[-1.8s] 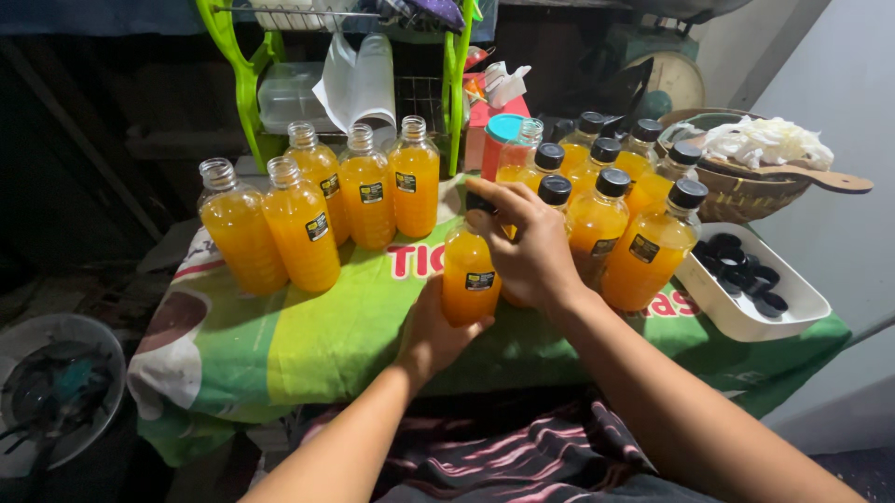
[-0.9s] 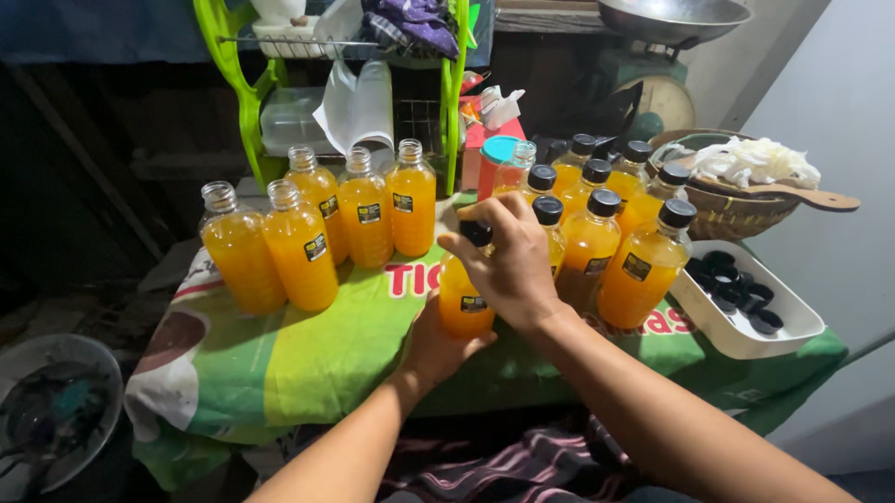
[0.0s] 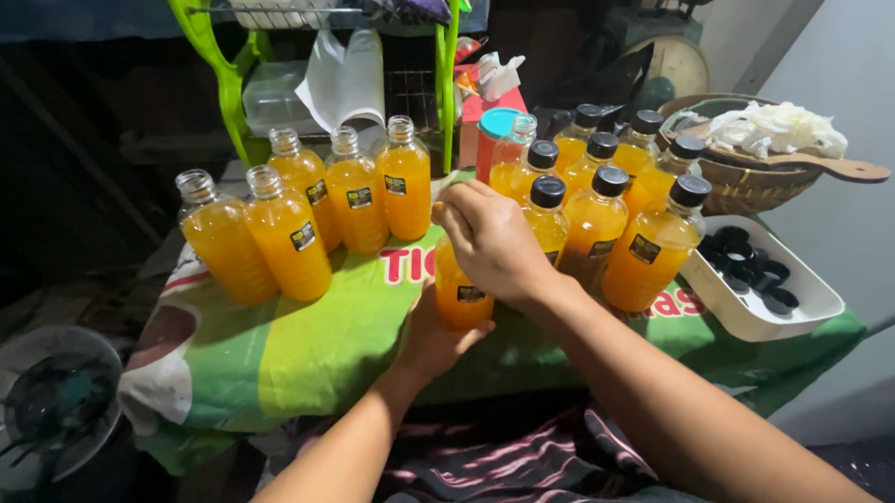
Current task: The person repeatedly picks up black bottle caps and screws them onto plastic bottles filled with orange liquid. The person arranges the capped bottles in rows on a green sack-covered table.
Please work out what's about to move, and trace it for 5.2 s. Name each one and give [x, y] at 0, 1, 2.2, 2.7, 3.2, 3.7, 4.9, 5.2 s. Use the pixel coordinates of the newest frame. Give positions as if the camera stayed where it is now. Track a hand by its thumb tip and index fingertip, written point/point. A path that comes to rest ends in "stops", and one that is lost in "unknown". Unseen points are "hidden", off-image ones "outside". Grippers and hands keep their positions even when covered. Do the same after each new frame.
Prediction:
left hand: [490, 326]/[460, 281] [487, 326]/[454, 281] [488, 326]/[455, 278] [487, 328]/[452, 282] [485, 330]/[448, 285] [486, 327]/[450, 281] [469, 326]/[460, 282] [473, 319]/[454, 273]
right hand: [440, 211]/[444, 213] [449, 236]/[449, 203] [474, 228]/[444, 213] [461, 219]/[433, 207] [476, 226]/[442, 207] [434, 227]/[450, 205] [472, 308]/[503, 250] [484, 327]/[488, 301]

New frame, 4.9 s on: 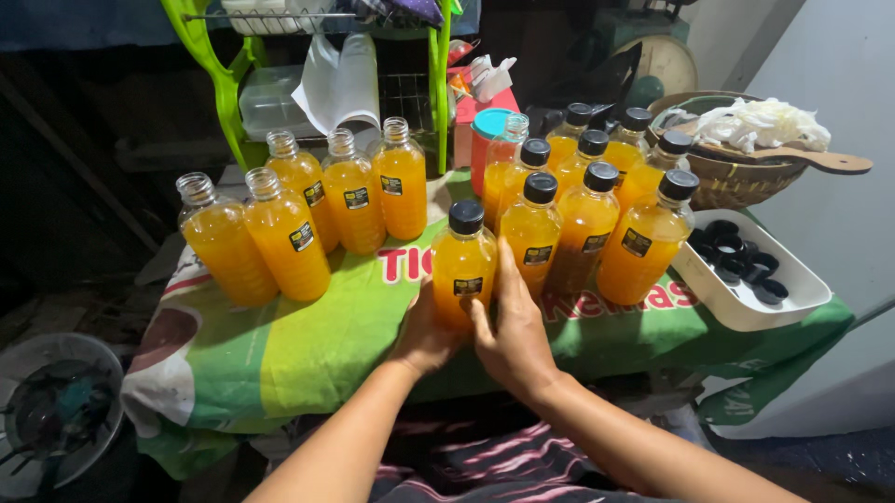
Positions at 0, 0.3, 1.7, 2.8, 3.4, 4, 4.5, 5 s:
plastic bottle of orange drink: [463, 271] [462, 270] [468, 189] [463, 179] stops
black bottle cap: [466, 215] [465, 214] [471, 138] [467, 129] stops
plastic bottle of orange drink: [400, 184] [400, 184] [400, 184] [400, 184] [400, 184] [400, 179] [404, 206] [436, 266]
left hand: [471, 323]/[461, 280] [475, 317]/[456, 271] [477, 238]/[444, 217] [401, 312]/[365, 284] [390, 296]/[370, 280] [392, 299]/[372, 279] [399, 297]/[367, 266] [397, 307]/[376, 281]
right hand: [474, 305]/[503, 248] [486, 324]/[489, 298] [479, 317]/[479, 306] [451, 308]/[451, 292] [394, 238]/[421, 240] [390, 226]/[419, 198] [382, 249]/[423, 234] [426, 313]/[448, 261]

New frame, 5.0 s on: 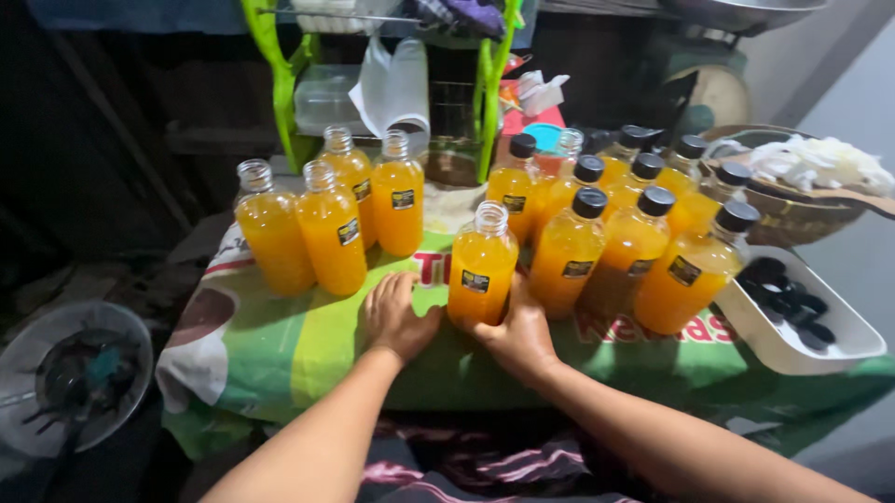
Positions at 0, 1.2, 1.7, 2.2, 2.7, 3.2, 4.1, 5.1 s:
plastic bottle of orange drink: [481, 272] [487, 264] [487, 267] [489, 269] stops
black bottle cap: hidden [807, 317] [784, 277] [721, 147] [539, 198] [508, 199] stops
left hand: [435, 308]/[417, 280] [515, 313]/[468, 278] [515, 314]/[471, 280] [515, 317]/[470, 278] [517, 315]/[475, 274] [540, 266]/[483, 208] [534, 271]/[484, 219] [531, 267]/[485, 214]
right hand: [467, 317]/[494, 269] [799, 318]/[806, 306] [782, 278]/[793, 288] [697, 145]/[711, 118] [538, 191]/[534, 180] [491, 198]/[496, 185] [488, 223]/[494, 195] [489, 214]/[493, 190]

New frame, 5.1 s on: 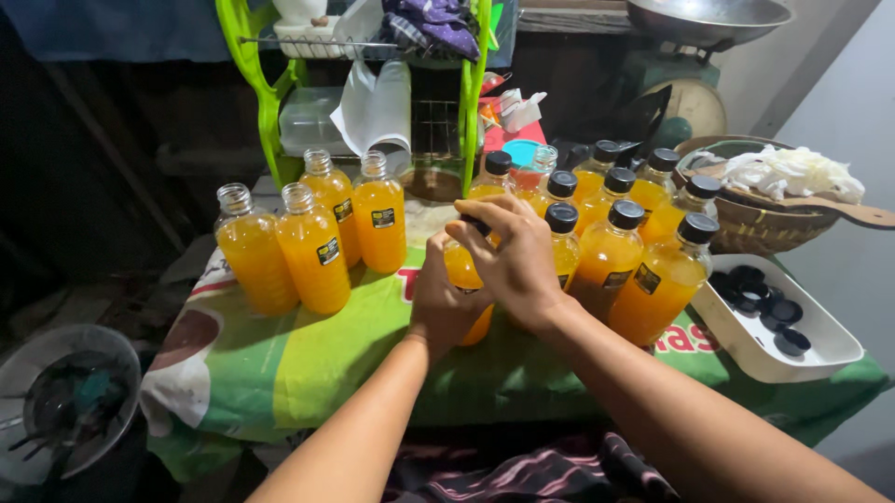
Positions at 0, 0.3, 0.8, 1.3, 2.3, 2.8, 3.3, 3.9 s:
right hand: [457, 231]/[460, 207] [466, 234]/[456, 209] [460, 240]/[461, 213] [459, 228]/[459, 212] [495, 210]/[482, 196] [456, 192]/[462, 199] [443, 225]/[451, 224] [448, 220]/[461, 226]

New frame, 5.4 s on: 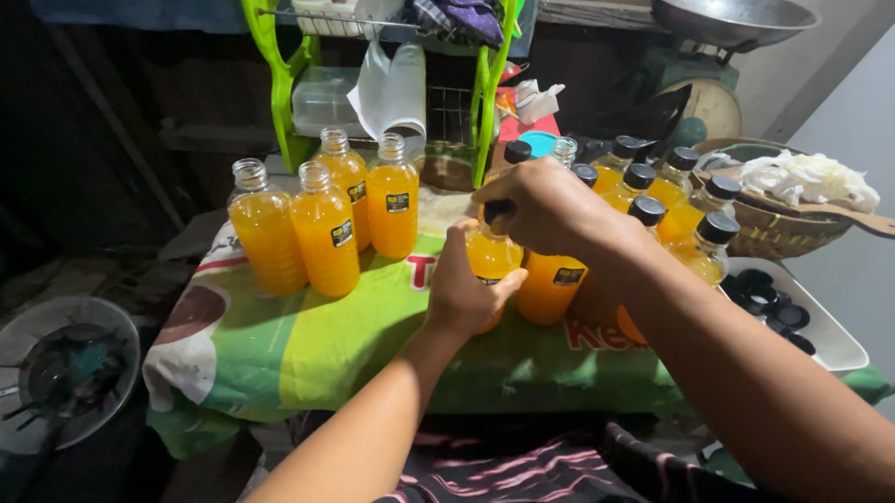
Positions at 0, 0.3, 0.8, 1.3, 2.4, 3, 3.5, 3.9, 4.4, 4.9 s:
right hand: [498, 216]/[478, 205] [489, 222]/[495, 214] [503, 240]/[474, 230] [496, 217]/[482, 206] [487, 226]/[484, 222] [491, 231]/[491, 202] [485, 234]/[491, 201] [494, 222]/[487, 209] [483, 233]/[512, 206] [493, 232]/[483, 198]

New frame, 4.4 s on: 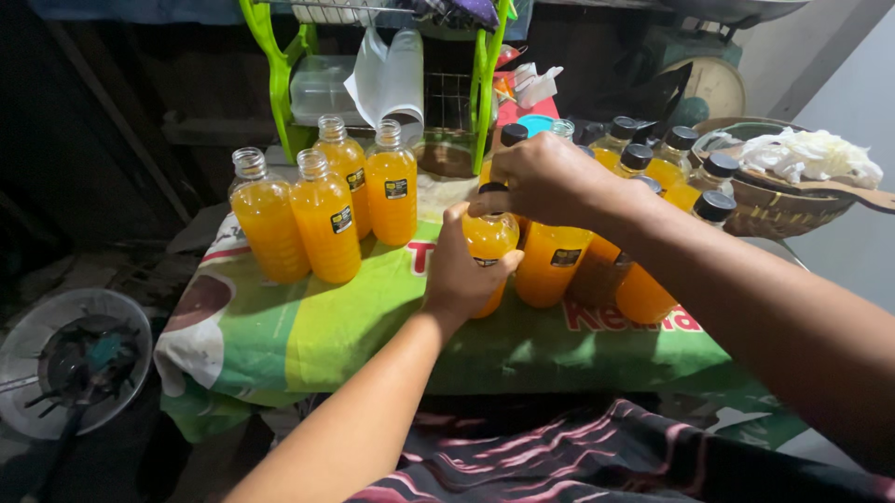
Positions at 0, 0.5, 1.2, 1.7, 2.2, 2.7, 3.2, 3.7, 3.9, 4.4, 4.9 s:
plastic bottle of orange drink: [488, 251] [487, 251] [482, 254] [481, 255] [488, 252] [500, 237] [503, 224] stops
black bottle cap: [492, 193] [491, 194] [488, 200] [490, 197] [497, 195] [512, 181] [515, 169] stops
left hand: [518, 255]/[470, 202] [516, 254]/[470, 206] [506, 270]/[464, 224] [479, 310]/[460, 263] [492, 305]/[469, 261] [504, 295]/[471, 249] [506, 281]/[476, 241] [502, 288]/[469, 243] [480, 313]/[453, 266] [371, 281]/[308, 265] [373, 255]/[303, 252]
right hand: [477, 216]/[506, 188] [486, 214]/[476, 180] [475, 228]/[487, 170] [504, 330]/[506, 293] [513, 337]/[507, 310] [516, 335]/[510, 307] [514, 335]/[507, 308] [513, 337]/[505, 309] [514, 334]/[507, 309] [438, 342]/[433, 309] [426, 342]/[418, 306]

